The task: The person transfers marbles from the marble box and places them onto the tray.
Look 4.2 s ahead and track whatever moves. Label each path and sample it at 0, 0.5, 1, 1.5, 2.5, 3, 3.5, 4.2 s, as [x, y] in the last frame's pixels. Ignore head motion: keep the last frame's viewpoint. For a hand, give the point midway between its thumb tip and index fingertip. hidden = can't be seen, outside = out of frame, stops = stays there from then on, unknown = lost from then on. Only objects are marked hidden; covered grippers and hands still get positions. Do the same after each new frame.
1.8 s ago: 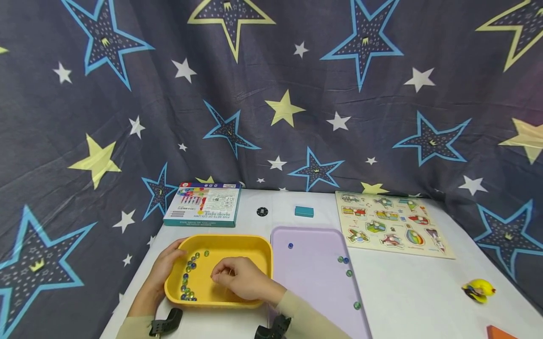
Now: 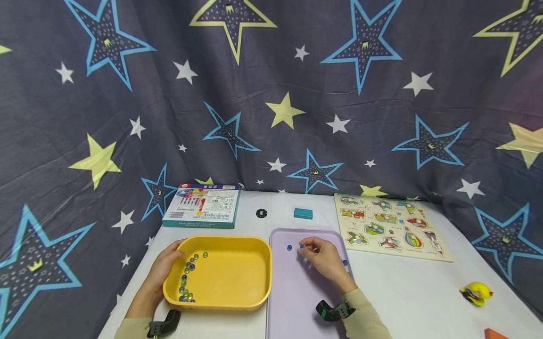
blue glass marble: [302, 246] [302, 252] [303, 253] [312, 260] [354, 293] stops
right hand: [308, 250] [307, 255] [307, 255] [299, 245] [203, 296] [200, 300] [199, 300] [195, 303]

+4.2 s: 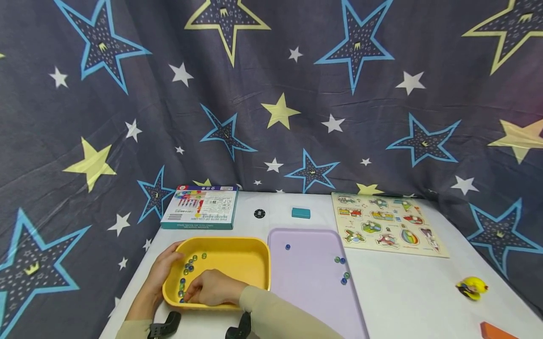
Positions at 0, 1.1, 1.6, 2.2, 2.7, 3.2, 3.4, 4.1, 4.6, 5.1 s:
blue glass marble: hidden hidden hidden [267, 254] [298, 246] [299, 251] stops
right hand: [194, 303] [200, 303] [211, 283] [270, 257] [304, 249] [306, 254] [306, 254] [306, 254] [281, 250] [223, 277]

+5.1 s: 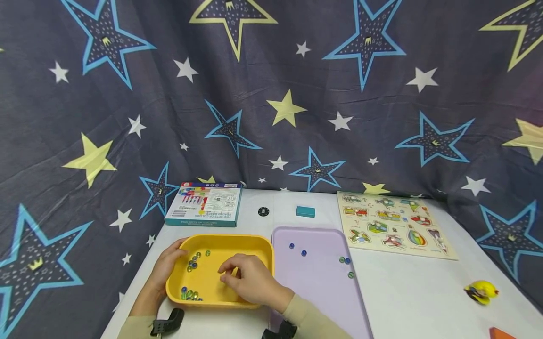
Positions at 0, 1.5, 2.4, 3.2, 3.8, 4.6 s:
blue glass marble: hidden hidden hidden [242, 256] [299, 245] [311, 250]
right hand: [227, 278] [199, 301] [205, 293] [248, 259] [305, 247] [318, 251]

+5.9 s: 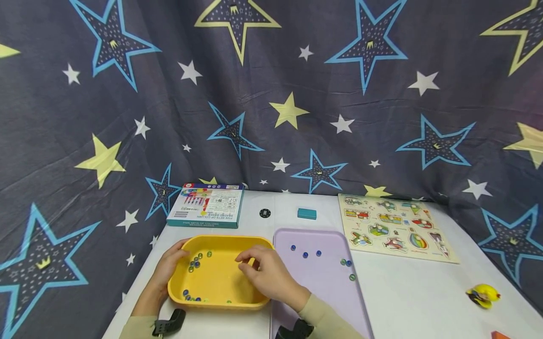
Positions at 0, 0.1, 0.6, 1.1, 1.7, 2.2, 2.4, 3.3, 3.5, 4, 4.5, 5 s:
blue glass marble: hidden hidden hidden hidden hidden hidden [221, 270] [298, 245] [308, 244] [313, 249] stops
right hand: [246, 266] [234, 273] [204, 290] [201, 300] [201, 301] [211, 286] [226, 273] [306, 248] [315, 246] [321, 251] stops

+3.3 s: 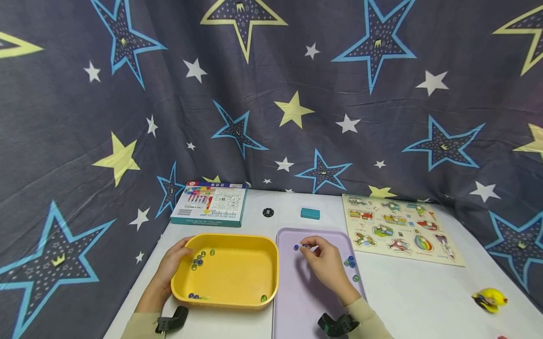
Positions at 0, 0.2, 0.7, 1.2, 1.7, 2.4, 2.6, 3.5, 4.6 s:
blue glass marble: [302, 246] [311, 244] [316, 249] [315, 252] [317, 253] hidden hidden [345, 261] [345, 261]
right hand: [309, 249] [318, 247] [324, 251] [323, 254] [322, 255] [321, 249] [299, 252] [207, 283] [211, 303]

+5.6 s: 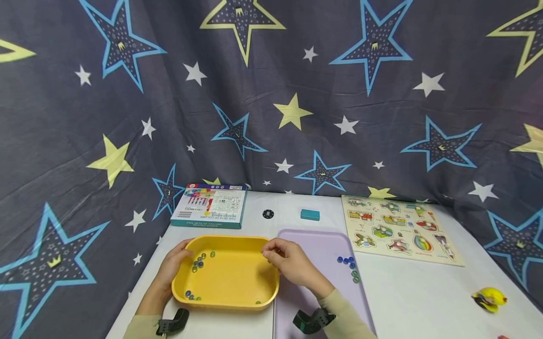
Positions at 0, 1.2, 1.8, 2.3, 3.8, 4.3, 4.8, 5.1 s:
green glass marble: [266, 251] [303, 249] [305, 249] hidden [356, 288] stops
right hand: [271, 254] [311, 251] [312, 250] [297, 245] [203, 295] [204, 303] [214, 303] [216, 301]

